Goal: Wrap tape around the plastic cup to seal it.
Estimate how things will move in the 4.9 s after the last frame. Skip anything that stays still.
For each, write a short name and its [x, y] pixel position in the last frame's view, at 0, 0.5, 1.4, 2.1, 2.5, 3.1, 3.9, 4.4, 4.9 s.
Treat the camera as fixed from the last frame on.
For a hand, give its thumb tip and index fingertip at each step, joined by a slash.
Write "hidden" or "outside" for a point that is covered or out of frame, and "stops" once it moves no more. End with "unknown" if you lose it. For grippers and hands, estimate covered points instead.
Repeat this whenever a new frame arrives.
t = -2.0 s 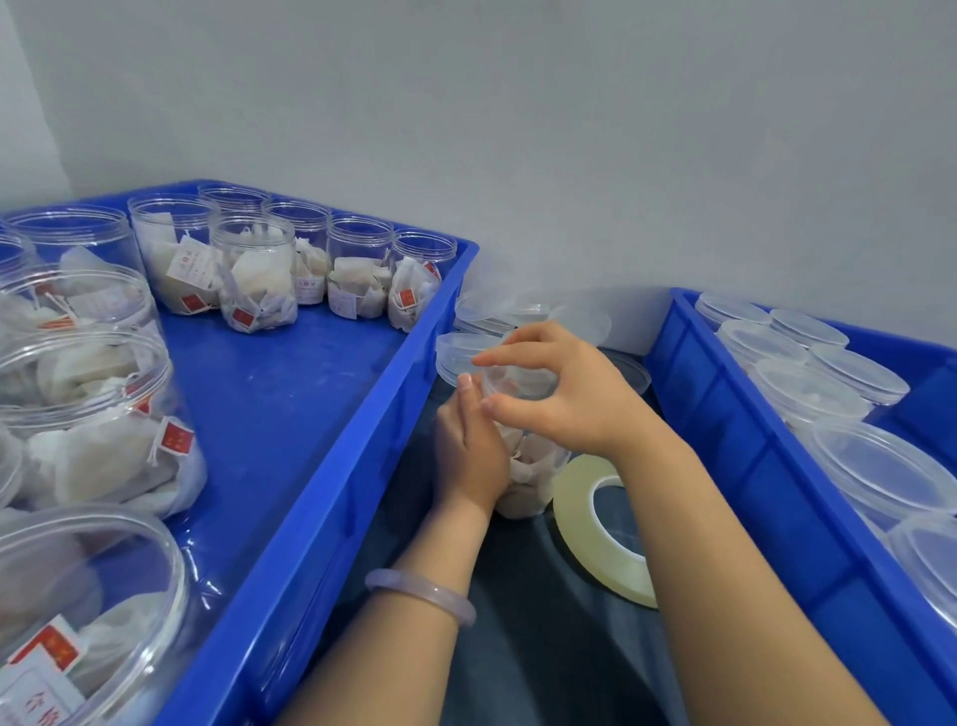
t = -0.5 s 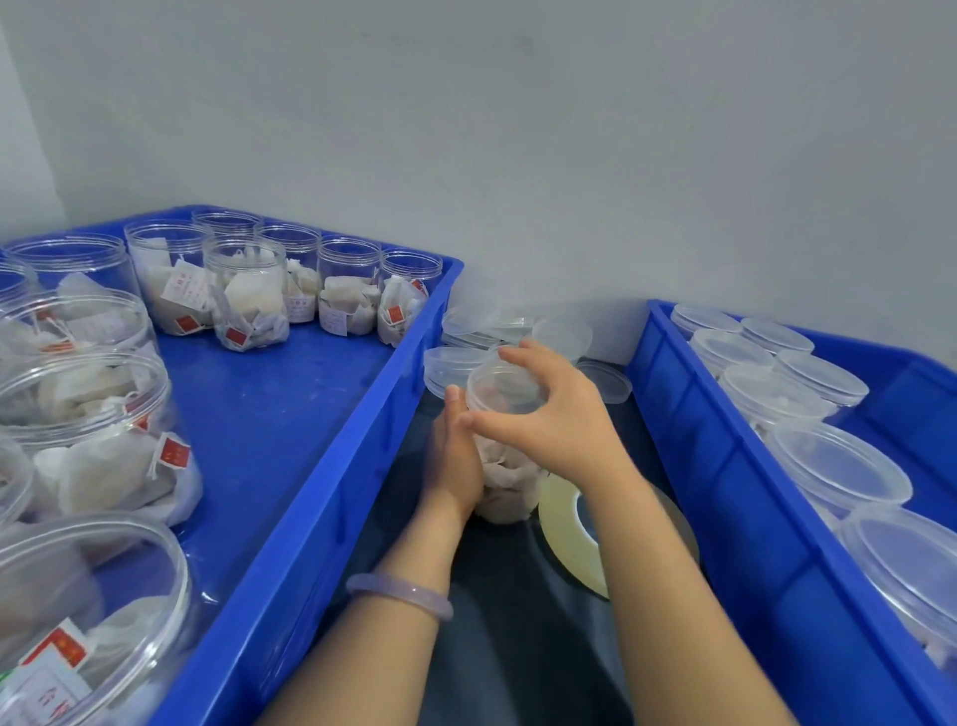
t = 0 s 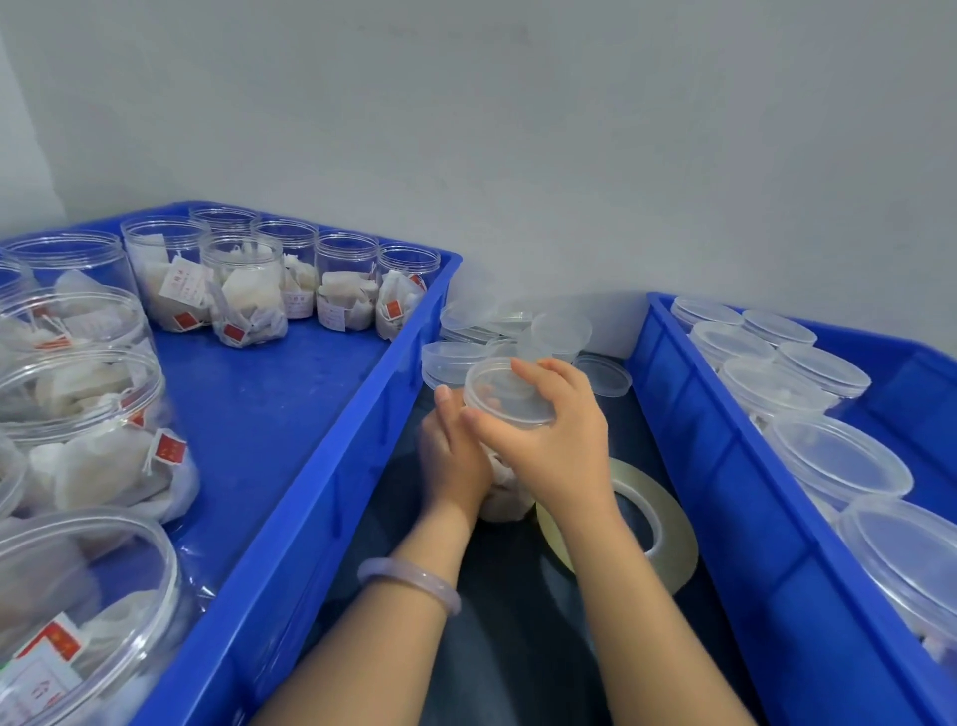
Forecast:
clear plastic cup of tea bags: [507, 461] [503, 422] stops
clear plastic lid: [510, 391] [504, 366] stops
roll of yellowish tape: [619, 524] [620, 518] [614, 505] [622, 501] [615, 509] [624, 503] [627, 508] [626, 521] [634, 512]
left hand: [440, 385]/[502, 406] [512, 464]/[515, 451] [534, 492]/[542, 499] [542, 496]/[544, 495] [538, 488]/[526, 493] [549, 506]/[534, 508] [547, 493]/[541, 495] [539, 494]/[532, 497] [535, 480]/[519, 481]
right hand: [460, 416]/[502, 359] [543, 536]/[570, 520] [544, 516]/[561, 472] [553, 503]/[568, 441] [543, 512]/[568, 454] [553, 499]/[572, 450] [558, 493]/[543, 463] [553, 507]/[542, 448] [546, 491]/[538, 493]

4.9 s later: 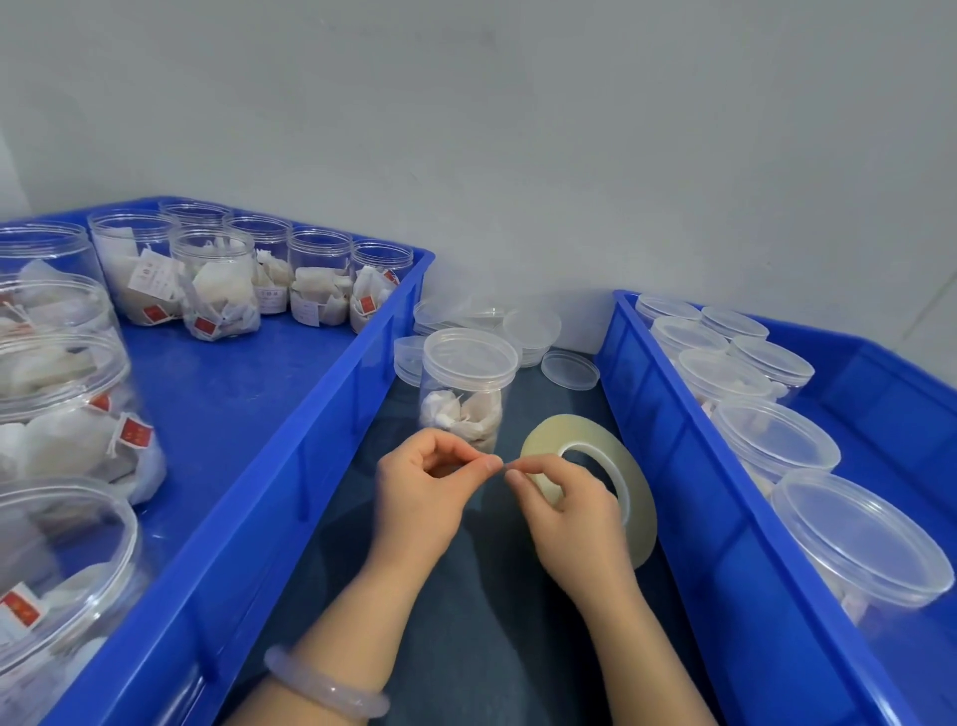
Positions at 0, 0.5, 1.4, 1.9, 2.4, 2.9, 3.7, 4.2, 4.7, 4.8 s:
clear plastic cup of tea bags: [464, 404] [464, 404] [465, 405] [466, 407] [469, 406] [468, 424] [472, 431] [470, 438] [485, 446] [485, 448]
clear plastic lid: [470, 355] [470, 355] [471, 353] [470, 354] [472, 353] [472, 355] [481, 362] [483, 368] [493, 370] [493, 373]
roll of yellowish tape: [588, 488] [590, 385] [570, 389] [569, 389] [566, 392] [582, 422] [581, 435] stops
left hand: [497, 461]/[481, 461] [445, 337]/[442, 307] [514, 392]/[461, 344] [511, 389]/[463, 347] [510, 381]/[464, 349] [476, 362]/[460, 330] [505, 368]/[479, 337] [496, 375]/[479, 343] [497, 367]/[491, 342] [511, 374]/[491, 348]
right hand: [507, 471]/[499, 474] [502, 389]/[507, 398] [505, 382]/[507, 389] [503, 384]/[508, 390] [502, 379]/[508, 390] [513, 381]/[513, 351] [505, 371]/[518, 352] [517, 383]/[521, 354] [509, 376]/[514, 360] [508, 376]/[515, 366]

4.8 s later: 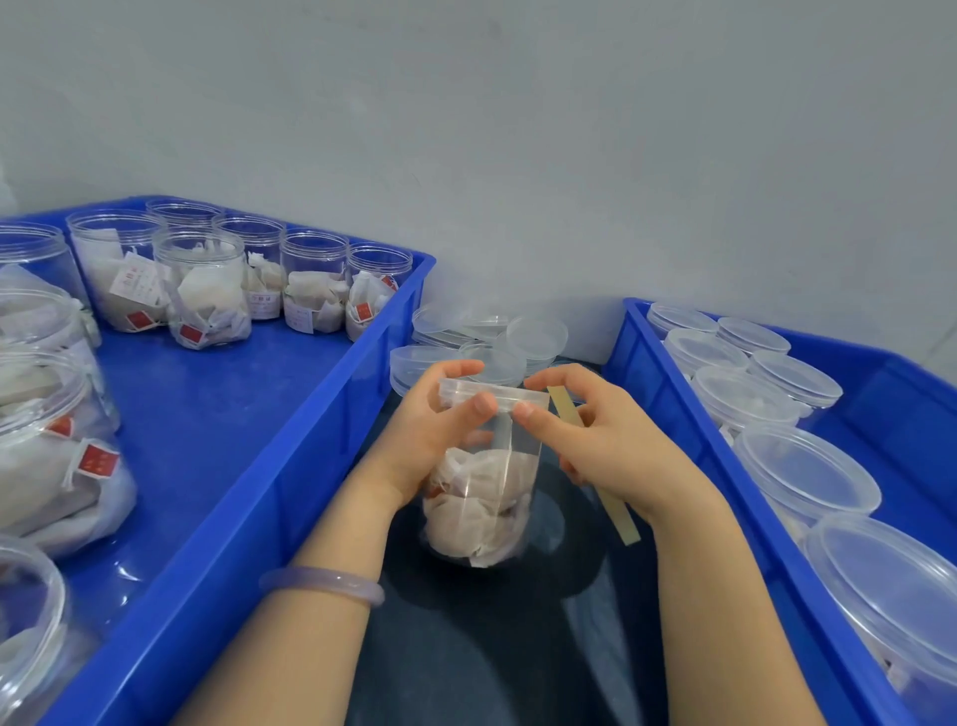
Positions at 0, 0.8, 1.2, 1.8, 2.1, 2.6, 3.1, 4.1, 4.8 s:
clear plastic cup of tea bags: [483, 482] [480, 475] [468, 468] [466, 472] [467, 466] [460, 466] [465, 470] stops
roll of yellowish tape: [594, 466] [623, 477] [625, 482] [607, 488] [612, 489] [613, 487] [615, 483] [596, 488] [612, 479]
left hand: [512, 403]/[492, 365] [524, 393]/[488, 341] [512, 395]/[480, 336] [505, 407]/[485, 356] [539, 414]/[485, 339] [526, 403]/[478, 348] [537, 413]/[492, 352] [524, 408]/[484, 335] [508, 414]/[482, 343]
right hand: [510, 401]/[517, 388] [525, 413]/[540, 362] [520, 408]/[522, 383] [509, 412]/[511, 397] [515, 399]/[506, 402] [520, 409]/[525, 378] [525, 410]/[523, 383] [499, 407]/[499, 398] [505, 414]/[509, 406]

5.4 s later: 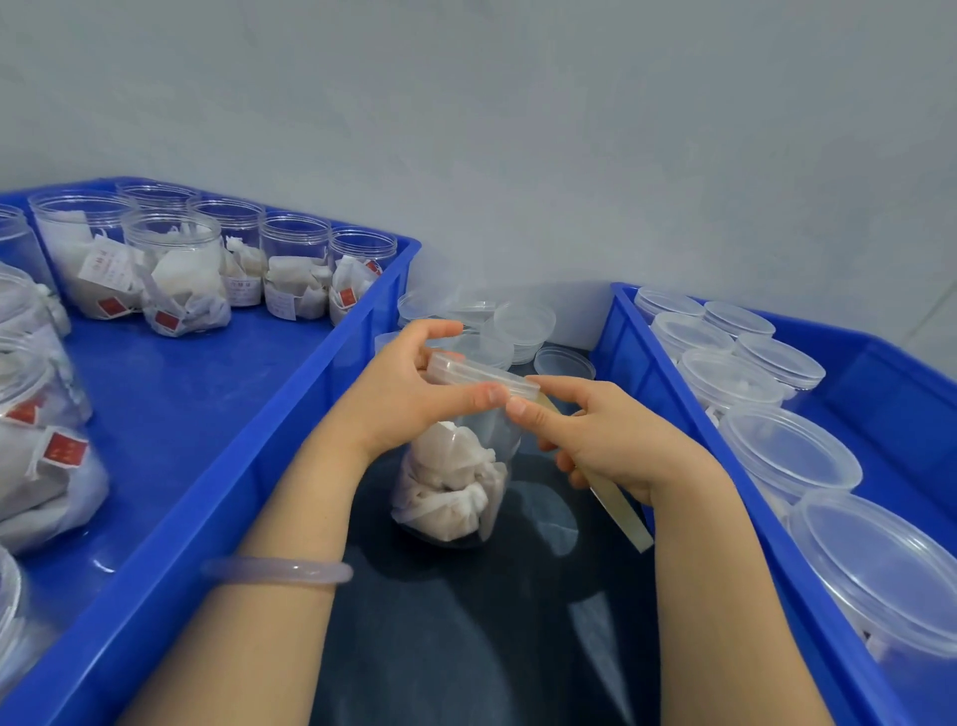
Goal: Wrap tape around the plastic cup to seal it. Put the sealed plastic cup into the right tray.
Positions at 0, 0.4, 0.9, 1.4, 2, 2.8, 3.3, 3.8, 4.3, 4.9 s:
clear plastic cup of tea bags: [459, 461] [448, 456] [445, 459] [464, 469] [456, 471] [445, 474] [449, 432] [469, 437] [440, 439] [426, 442]
clear plastic lid: [483, 376] [473, 369] [463, 372] [469, 378] [468, 387] [462, 379] [468, 354] [473, 373] [426, 363] [404, 364]
roll of yellowish tape: [595, 473] [583, 472] [608, 464] [591, 461] [601, 458] [577, 466] [522, 565] [571, 519] stops
left hand: [503, 393]/[472, 318] [510, 386]/[473, 311] [514, 392]/[458, 314] [502, 403]/[485, 335] [518, 434]/[504, 328] [509, 451]/[509, 389] [493, 394]/[493, 355] [460, 280]/[454, 281] [354, 360]/[415, 358] [327, 359]/[407, 358]
right hand: [496, 395]/[504, 381] [483, 385]/[485, 371] [511, 398]/[504, 365] [495, 404]/[490, 367] [509, 427]/[501, 368] [496, 463]/[494, 364] [428, 615]/[458, 445] [475, 501]/[519, 434] [457, 389]/[478, 359] [461, 379]/[447, 385]

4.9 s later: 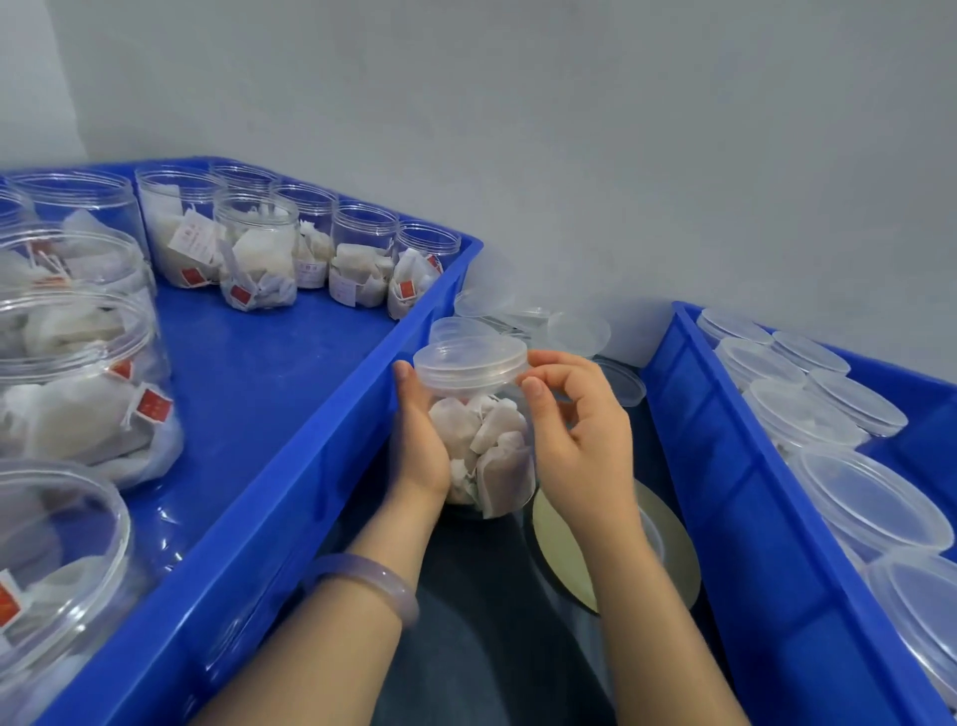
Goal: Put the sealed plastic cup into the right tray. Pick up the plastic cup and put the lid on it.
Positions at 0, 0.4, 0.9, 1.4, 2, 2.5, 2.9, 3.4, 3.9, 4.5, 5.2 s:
clear plastic cup of tea bags: [478, 440] [487, 444] [505, 450] [487, 487] [502, 471] [500, 472] outside outside [914, 503] hidden hidden
clear plastic lid: [471, 361] [487, 364] [512, 373] [516, 419] [519, 400] [522, 393] outside outside [932, 455] hidden hidden
clear plastic cup of tea bags: [259, 253] [259, 253] [259, 253] [259, 253] [259, 253] [259, 253] [259, 253] [259, 253] [259, 253] [259, 253] [260, 226]
left hand: [397, 348]/[466, 355] [420, 342]/[464, 369] [439, 361]/[483, 367] [494, 339]/[518, 345] [505, 342]/[520, 358] [482, 366]/[512, 380] outside outside/[930, 492] [826, 416]/[812, 417] [369, 262]/[385, 225] [280, 269]/[272, 201]
right hand: [525, 382]/[514, 387] [543, 384]/[532, 396] [578, 344]/[578, 339] [595, 356]/[541, 356] [562, 376]/[545, 375] [581, 401]/[556, 386] outside outside outside [379, 243]/[368, 257] [290, 291]/[299, 273]

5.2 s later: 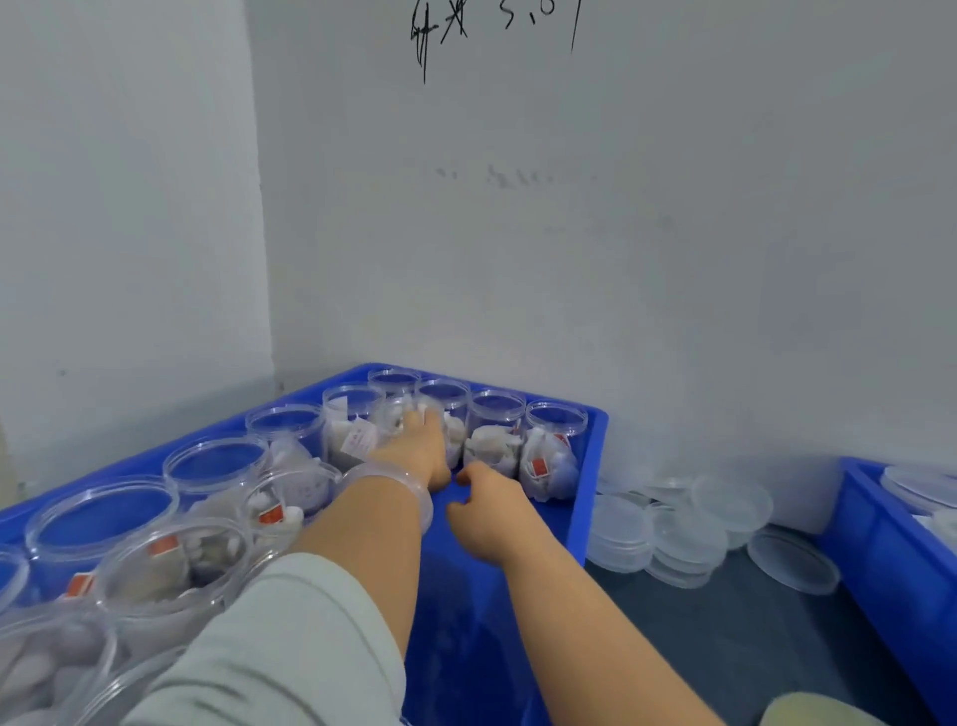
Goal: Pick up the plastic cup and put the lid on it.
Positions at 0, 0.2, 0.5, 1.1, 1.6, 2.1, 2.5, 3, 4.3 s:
clear plastic cup of tea bags: [414, 430] [434, 449] [585, 417] [711, 659] [711, 657] [713, 656] [744, 686] [710, 666] [703, 689]
clear plastic lid: [619, 521] [619, 521] [619, 521] [634, 519] [646, 517] [659, 504] [760, 599] [713, 595] [697, 607]
left hand: [435, 470]/[425, 408] [436, 467]/[429, 460] [646, 383]/[585, 406] [665, 541]/[645, 530] [659, 593]/[647, 522] [725, 553]/[660, 475] [875, 654]/[774, 572] [640, 565]/[681, 554] [612, 583]/[664, 581]
right hand: [456, 502]/[457, 478] [454, 510]/[470, 470] [539, 413]/[641, 380] [662, 719]/[769, 601] [661, 713]/[795, 613] [670, 721]/[798, 612] [735, 707]/[721, 674] outside/[734, 613] [649, 628]/[627, 576]

